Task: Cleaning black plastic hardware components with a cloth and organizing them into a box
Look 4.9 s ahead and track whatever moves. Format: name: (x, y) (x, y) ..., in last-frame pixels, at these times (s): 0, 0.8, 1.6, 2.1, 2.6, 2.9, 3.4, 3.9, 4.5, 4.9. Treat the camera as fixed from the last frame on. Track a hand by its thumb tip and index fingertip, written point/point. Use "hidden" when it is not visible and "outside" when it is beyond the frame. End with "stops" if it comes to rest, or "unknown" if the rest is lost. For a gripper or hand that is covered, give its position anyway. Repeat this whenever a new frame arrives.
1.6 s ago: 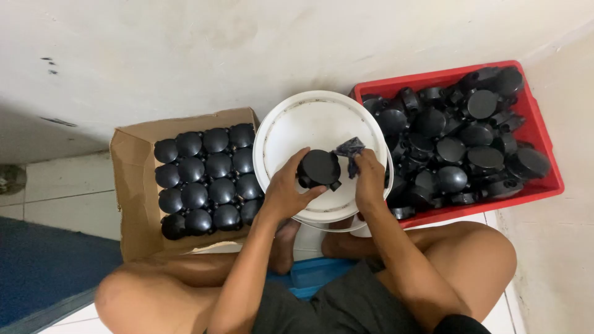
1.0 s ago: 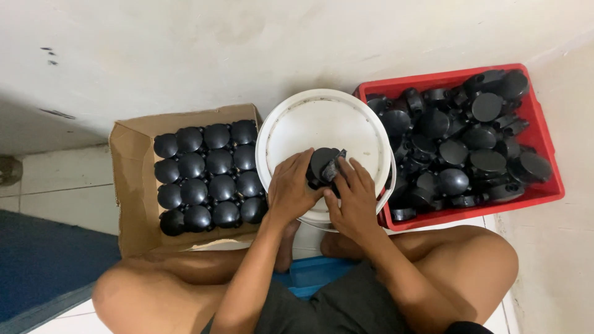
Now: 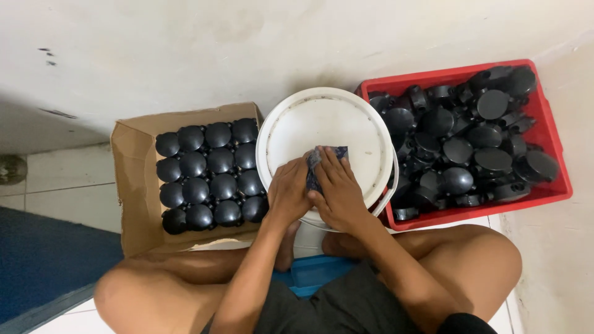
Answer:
round black plastic junction box: (323, 170) (324, 167) (323, 168) (324, 168) (324, 168) (325, 170) (320, 169) (317, 155) (268, 151) (262, 151)
dark blue patterned cloth: (326, 164) (330, 177) (330, 166) (335, 175) (331, 183) (350, 168) (359, 170) stops
left hand: (319, 187)/(313, 152) (312, 182)/(310, 147) (319, 188)/(313, 148) (319, 187)/(313, 148) (313, 184)/(310, 148) (328, 190)/(312, 150) (326, 184)/(302, 149) (304, 168)/(295, 150) (260, 165)/(250, 153) (254, 163)/(246, 157)
right hand: (306, 193)/(313, 162) (314, 204)/(318, 177) (321, 185)/(328, 159) (324, 197)/(329, 170) (317, 209)/(322, 188) (346, 183)/(341, 166) (335, 185)/(339, 166) (337, 164)/(349, 152) (289, 161)/(296, 142) (278, 157)/(286, 138)

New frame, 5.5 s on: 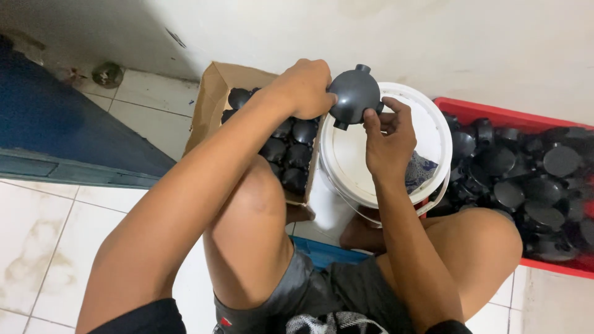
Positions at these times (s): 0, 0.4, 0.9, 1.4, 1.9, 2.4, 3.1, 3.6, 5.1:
round black plastic junction box: (354, 96) (311, 105) (247, 109) (237, 99) (238, 100) (240, 96) stops
left hand: (331, 99)/(312, 99) (291, 104)/(290, 113) (238, 113)/(235, 114) (231, 108)/(227, 109) (235, 110)/(230, 109) (237, 107)/(234, 105) (236, 106)/(232, 96) (271, 78)/(269, 50) (469, 182)/(482, 158)
right hand: (370, 110)/(382, 101) (329, 114)/(342, 100) (257, 106)/(266, 102) (241, 108)/(248, 98) (240, 111)/(245, 102) (242, 111)/(245, 101) (251, 100)/(252, 91) (278, 72)/(281, 55) (484, 191)/(493, 185)

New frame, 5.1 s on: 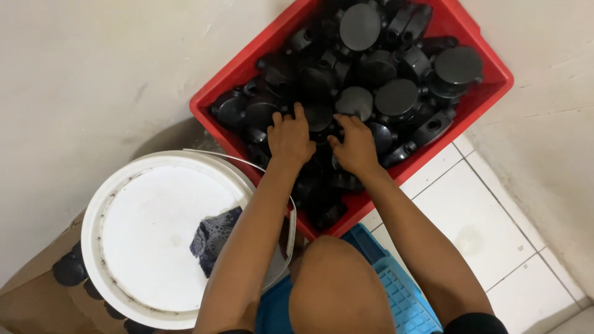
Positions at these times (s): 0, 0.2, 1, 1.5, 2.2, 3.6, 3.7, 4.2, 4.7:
dark blue patterned cloth: (218, 239) (218, 239) (218, 239) (218, 239) (218, 239) (215, 227) (191, 204) (134, 292) (153, 277)
round black plastic junction box: (316, 117) (316, 118) (291, 114) (125, 168) (113, 254) (148, 272) (149, 271) (135, 290) (146, 275)
left hand: (308, 142)/(296, 103) (305, 137)/(299, 111) (277, 144)/(264, 106) (136, 214)/(74, 180) (117, 279)/(88, 270) (174, 288)/(114, 257) (176, 287)/(114, 257) (148, 294)/(84, 268) (145, 286)/(94, 259)
right hand: (331, 134)/(335, 115) (332, 131)/(334, 118) (314, 137)/(317, 122) (189, 181)/(182, 159) (151, 260)/(154, 238) (210, 211)/(199, 204) (215, 202)/(204, 198) (136, 313)/(125, 285) (154, 324)/(138, 287)

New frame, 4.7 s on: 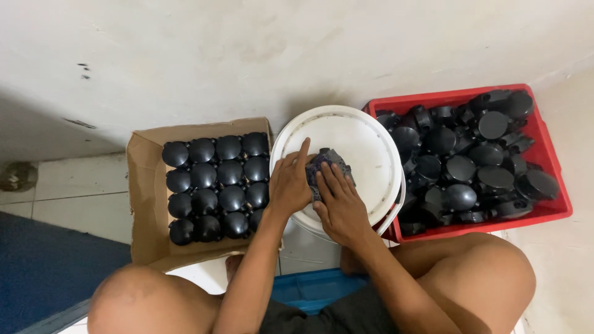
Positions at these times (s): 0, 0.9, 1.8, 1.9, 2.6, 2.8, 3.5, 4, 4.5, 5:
left hand: (312, 178)/(306, 140) (322, 186)/(310, 139) (314, 182)/(309, 142) (314, 184)/(308, 144) (310, 182)/(312, 142) (316, 185)/(312, 142) (319, 184)/(310, 143) (319, 186)/(312, 141) (317, 184)/(313, 143) (309, 182)/(311, 141)
right hand: (313, 202)/(315, 174) (324, 178)/(333, 151) (309, 201)/(310, 171) (310, 212)/(313, 181) (316, 200)/(330, 172) (318, 182)/(330, 156) (321, 187)/(325, 160) (331, 199)/(330, 183) (323, 201)/(318, 188) (317, 196)/(314, 183)

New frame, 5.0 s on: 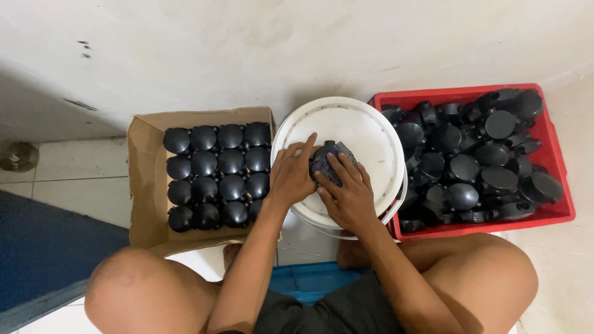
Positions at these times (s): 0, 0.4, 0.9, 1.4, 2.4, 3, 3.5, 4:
dark blue patterned cloth: (333, 164) (340, 169) (345, 172) (335, 159) (334, 154) (333, 153) (345, 163) (342, 172)
left hand: (311, 174)/(315, 132) (324, 179)/(316, 133) (327, 184)/(315, 133) (315, 178)/(314, 134) (319, 175)/(315, 132) (319, 173)/(314, 132) (319, 175)/(315, 131) (311, 173)/(316, 130)
right hand: (319, 187)/(316, 175) (335, 181)/(335, 168) (336, 183)/(342, 165) (313, 184)/(315, 159) (318, 172)/(325, 146) (317, 168)/(324, 145) (327, 177)/(336, 155) (317, 192)/(327, 167)

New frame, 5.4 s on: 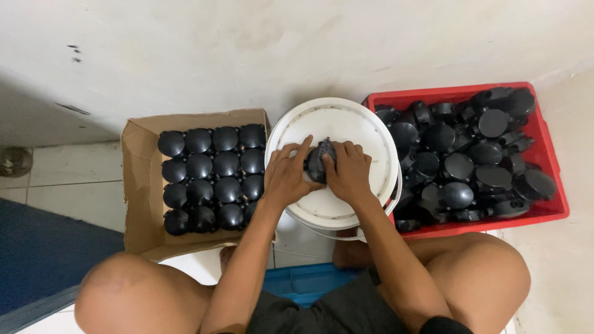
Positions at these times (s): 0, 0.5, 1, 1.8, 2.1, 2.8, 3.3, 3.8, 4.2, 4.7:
dark blue patterned cloth: (327, 158) (342, 161) (347, 175) (343, 158) (328, 151) (339, 152) (357, 157) (338, 176) stops
left hand: (321, 184)/(310, 137) (320, 184)/(307, 139) (319, 185)/(314, 136) (320, 187)/(313, 134) (313, 182)/(308, 132) (318, 182)/(318, 144) (324, 181)/(320, 151) (320, 187)/(318, 156) stops
right hand: (326, 155)/(332, 148) (343, 171)/(347, 158) (345, 166)/(350, 148) (325, 181)/(322, 160) (305, 179)/(302, 161) (336, 164)/(335, 146) (364, 160)/(373, 145) (350, 175)/(357, 157) (336, 179)/(343, 158) (329, 180)/(340, 163)

